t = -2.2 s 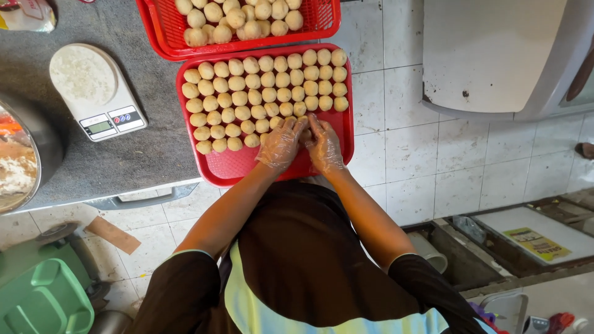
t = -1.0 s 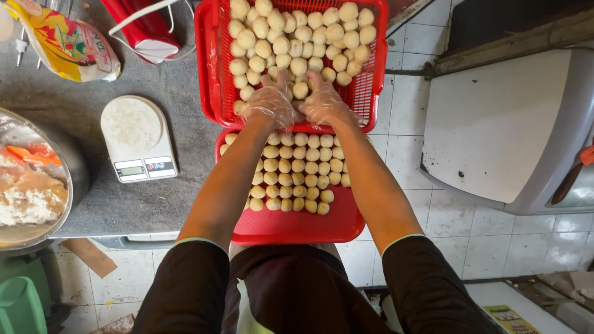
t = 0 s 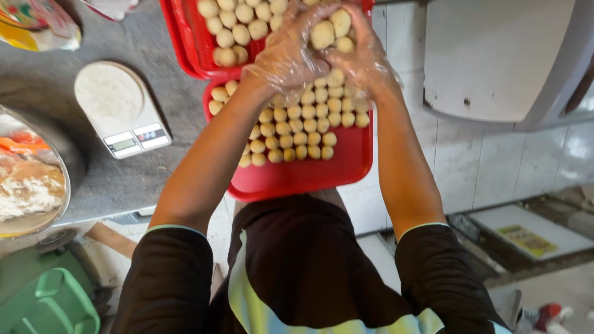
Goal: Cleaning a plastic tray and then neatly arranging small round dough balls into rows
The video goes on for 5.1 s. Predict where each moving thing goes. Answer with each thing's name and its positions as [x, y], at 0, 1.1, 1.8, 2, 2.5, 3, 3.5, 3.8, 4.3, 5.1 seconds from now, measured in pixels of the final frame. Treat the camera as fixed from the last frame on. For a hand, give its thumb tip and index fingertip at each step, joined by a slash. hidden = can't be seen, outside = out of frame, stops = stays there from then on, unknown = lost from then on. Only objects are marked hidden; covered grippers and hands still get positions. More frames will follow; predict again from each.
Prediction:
handful of dough balls: [331, 32] [354, 152] [360, 150] [362, 147] [361, 147] [357, 148] [359, 144] [358, 142] [357, 145] [371, 140]
left hand: [319, 64]/[337, 3] [363, 165]/[360, 157] [298, 174]/[293, 168] [293, 179]/[291, 171] [333, 169]/[337, 149] [337, 168]/[341, 140] [349, 167]/[357, 133] [349, 164]/[348, 135] [340, 166]/[345, 133] [359, 158]/[364, 128]
right hand: [324, 60]/[335, 6] [357, 155]/[364, 134] [352, 157]/[360, 141] [354, 152]/[363, 137] [355, 155]/[359, 137] [352, 159]/[357, 135] [348, 154]/[358, 135] [354, 153]/[365, 135] [355, 156]/[358, 133] [371, 150]/[378, 128]

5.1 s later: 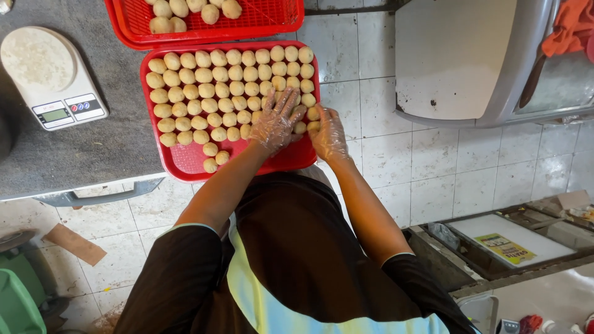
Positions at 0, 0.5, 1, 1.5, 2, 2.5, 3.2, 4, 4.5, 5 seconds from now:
handful of dough balls: [313, 120] [309, 118] [297, 122] [297, 122] [297, 122] [297, 122] [297, 122] hidden hidden hidden
left hand: [301, 139]/[304, 107] [298, 137]/[307, 101] [277, 140]/[263, 117] [211, 178]/[207, 148] [178, 173]/[177, 156] [143, 151]/[147, 145] [163, 168]/[154, 148] [165, 21]/outside outside outside
right hand: [311, 130]/[317, 106] [307, 131]/[310, 108] [295, 144]/[299, 128] [243, 170]/[232, 148] [199, 171]/[199, 155] [182, 171]/[179, 146] [177, 167]/[181, 142] [191, 15]/outside outside outside

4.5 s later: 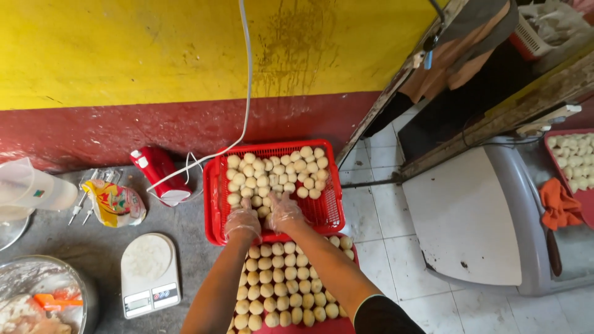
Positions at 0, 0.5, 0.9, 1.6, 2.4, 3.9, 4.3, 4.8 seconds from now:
handful of dough balls: [263, 206] [266, 207] [274, 211] [285, 208] outside outside outside outside
left hand: [255, 220]/[244, 211] [262, 218]/[260, 207] [272, 224]/[274, 211] [295, 224]/[282, 196] outside/[267, 324] outside outside outside
right hand: [260, 210]/[279, 188] [271, 208]/[277, 198] [278, 227]/[278, 206] [284, 216]/[284, 194] outside/[282, 317] outside/[295, 331] outside outside/[290, 333]

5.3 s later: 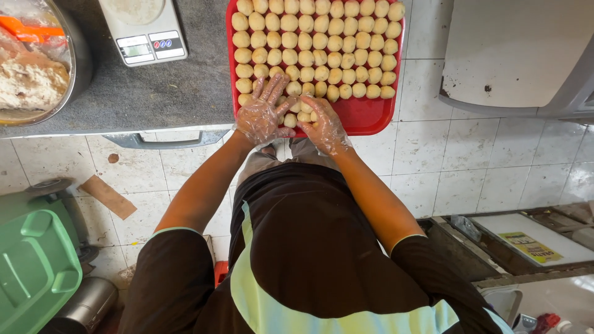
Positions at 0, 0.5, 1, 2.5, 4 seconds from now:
handful of dough balls: [299, 113] [303, 108] [315, 110] stops
left hand: [293, 136]/[297, 96] [300, 127]/[293, 94] [312, 125]/[315, 98] [326, 20]/outside outside
right hand: [299, 122]/[301, 97] [304, 119]/[308, 94] [312, 120]/[324, 96] [352, 42]/[362, 27] outside

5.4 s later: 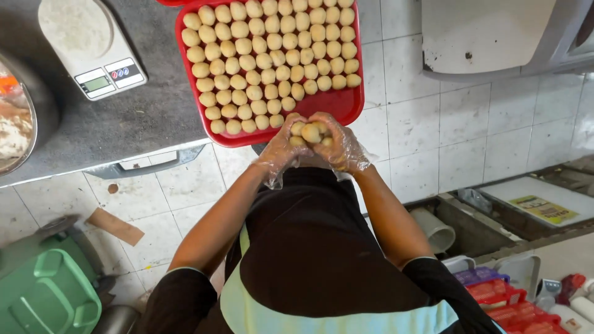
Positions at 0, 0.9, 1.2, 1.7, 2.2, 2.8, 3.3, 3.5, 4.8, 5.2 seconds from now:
handful of dough balls: [310, 134] [312, 120] [304, 120] [305, 124] [306, 126] [307, 129] [311, 129] [321, 128] [334, 125] [347, 132]
left hand: [321, 153]/[314, 120] [312, 144]/[300, 121] [310, 138]/[297, 117] [313, 142]/[299, 120] [310, 132]/[302, 124] [312, 137]/[297, 118] [319, 142]/[303, 118] [334, 143]/[319, 111] [340, 144]/[332, 125] [364, 114]/[346, 110]
right hand: [306, 147]/[304, 115] [319, 125]/[323, 102] [305, 120]/[310, 102] [303, 115]/[312, 104] [318, 108]/[325, 105] [317, 118]/[334, 108] [324, 116]/[331, 104] [329, 121]/[333, 108] [326, 120]/[334, 102] [340, 126]/[338, 116]

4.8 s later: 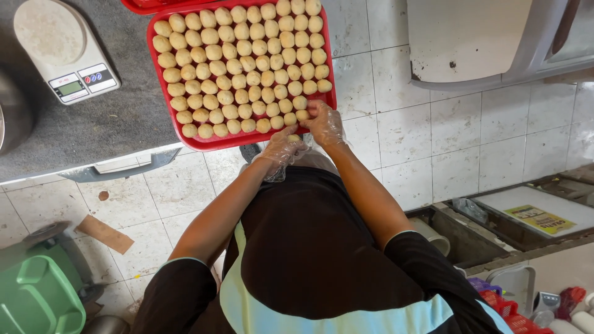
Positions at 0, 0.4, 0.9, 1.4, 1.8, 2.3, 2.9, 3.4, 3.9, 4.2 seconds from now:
handful of dough balls: [299, 128] [305, 134] [325, 111] [323, 109] [324, 105] [325, 104] [326, 102] hidden hidden hidden
left hand: [309, 148]/[302, 130] [324, 116]/[313, 113] [316, 135]/[315, 103] [309, 119]/[322, 95] [315, 121]/[314, 101] [330, 125]/[334, 92] [322, 117]/[320, 102] [287, 129]/[277, 94] [287, 129]/[281, 86] [293, 126]/[286, 90]
right hand: [297, 124]/[306, 107] [306, 129]/[306, 119] [316, 123]/[321, 95] [321, 118]/[327, 102] [330, 109]/[335, 95] [330, 119]/[335, 112] [321, 118]/[322, 110] [301, 124]/[313, 81] [292, 130]/[290, 86] [288, 123]/[287, 82]

